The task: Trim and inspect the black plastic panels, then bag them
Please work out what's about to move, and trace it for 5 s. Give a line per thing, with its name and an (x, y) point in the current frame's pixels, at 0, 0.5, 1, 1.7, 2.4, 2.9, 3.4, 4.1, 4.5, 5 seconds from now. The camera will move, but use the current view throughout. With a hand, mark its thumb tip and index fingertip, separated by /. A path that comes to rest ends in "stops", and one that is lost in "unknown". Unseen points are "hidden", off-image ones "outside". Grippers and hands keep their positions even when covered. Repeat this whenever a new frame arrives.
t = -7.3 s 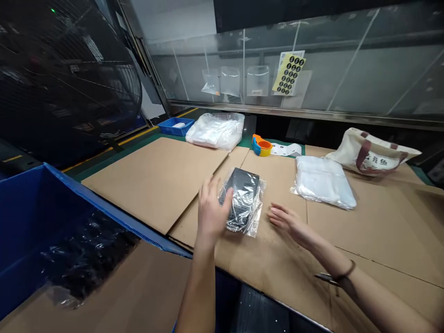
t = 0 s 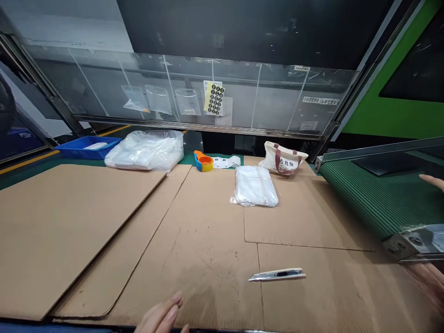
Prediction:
black plastic panel: hidden (266, 205) (262, 229) (262, 226) (262, 225) (259, 221) (262, 216) (272, 207) (305, 187) (301, 186)

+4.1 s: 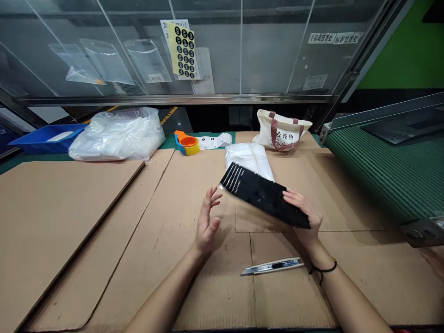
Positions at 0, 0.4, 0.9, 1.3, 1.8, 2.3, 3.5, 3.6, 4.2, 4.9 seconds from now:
black plastic panel: (265, 195) (308, 165) (303, 165) (300, 165) (299, 167) (295, 168) (271, 197) (274, 197) (263, 215) (268, 219)
clear plastic bag: hidden hidden hidden hidden hidden hidden (246, 165) (246, 165) (249, 176) (250, 181)
left hand: (220, 215)/(212, 188) (255, 180)/(265, 179) (241, 176)/(248, 178) (249, 185)/(250, 180) (236, 168)/(237, 169) (236, 177)/(237, 177) (241, 165)/(240, 169) (241, 167)/(241, 171) (245, 182)/(248, 185) (242, 188)/(246, 188)
right hand: (290, 209)/(280, 203) (306, 186)/(307, 184) (303, 187)/(300, 185) (301, 188)/(298, 185) (300, 188)/(297, 186) (297, 189)/(294, 186) (294, 202)/(290, 200) (292, 207)/(290, 203) (274, 239)/(274, 237) (277, 247)/(277, 239)

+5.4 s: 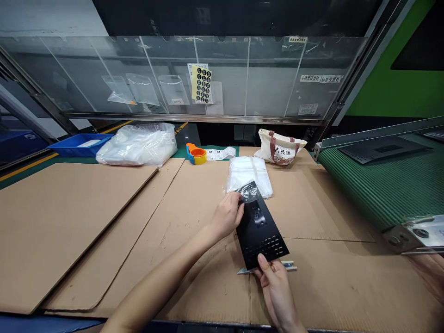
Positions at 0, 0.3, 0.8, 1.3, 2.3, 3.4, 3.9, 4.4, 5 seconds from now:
black plastic panel: (259, 227) (251, 231) (248, 228) (260, 213) (199, 217) (170, 218) stops
black plastic panel: (383, 149) (383, 149) (383, 149) (383, 149) (383, 149) (383, 149) (383, 149) (367, 136) (219, 257)
clear plastic bag: (248, 193) (238, 196) (238, 203) (259, 212) (198, 220) (168, 220) stops
left hand: (242, 203)/(243, 203) (242, 205)/(238, 212) (244, 219)/(233, 227) (256, 251)/(249, 258) (202, 253)/(199, 240) (164, 239)/(156, 246) unknown
right hand: (261, 255)/(261, 260) (255, 261)/(251, 268) (254, 261)/(251, 259) (252, 252)/(255, 262) (216, 253)/(203, 242) (230, 269)/(225, 273) (346, 164)/(358, 157) (355, 153)/(361, 146) (264, 266)/(259, 247)

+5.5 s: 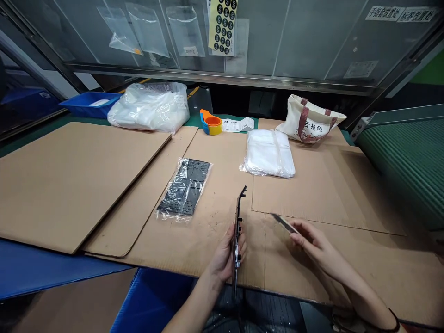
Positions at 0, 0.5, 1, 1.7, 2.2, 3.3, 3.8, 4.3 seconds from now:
black plastic panel: (238, 240) (240, 248) (238, 248) (236, 253) (236, 251) (234, 253) (244, 223) (277, 191)
silver utility knife: (290, 228) (264, 208) (261, 214) (260, 202) (260, 202) (258, 210) (272, 233) (283, 251)
left hand: (239, 225)/(241, 234) (241, 226)/(241, 237) (238, 224)/(242, 235) (236, 223)/(243, 236) (234, 225)/(240, 237) (236, 225)/(241, 237) (235, 226)/(230, 206) (257, 207)/(259, 188)
right hand: (291, 231)/(286, 232) (274, 216)/(262, 203) (269, 221)/(257, 208) (267, 210)/(257, 200) (266, 210)/(257, 199) (263, 216)/(253, 209) (284, 247)/(276, 247) (313, 187)/(298, 186)

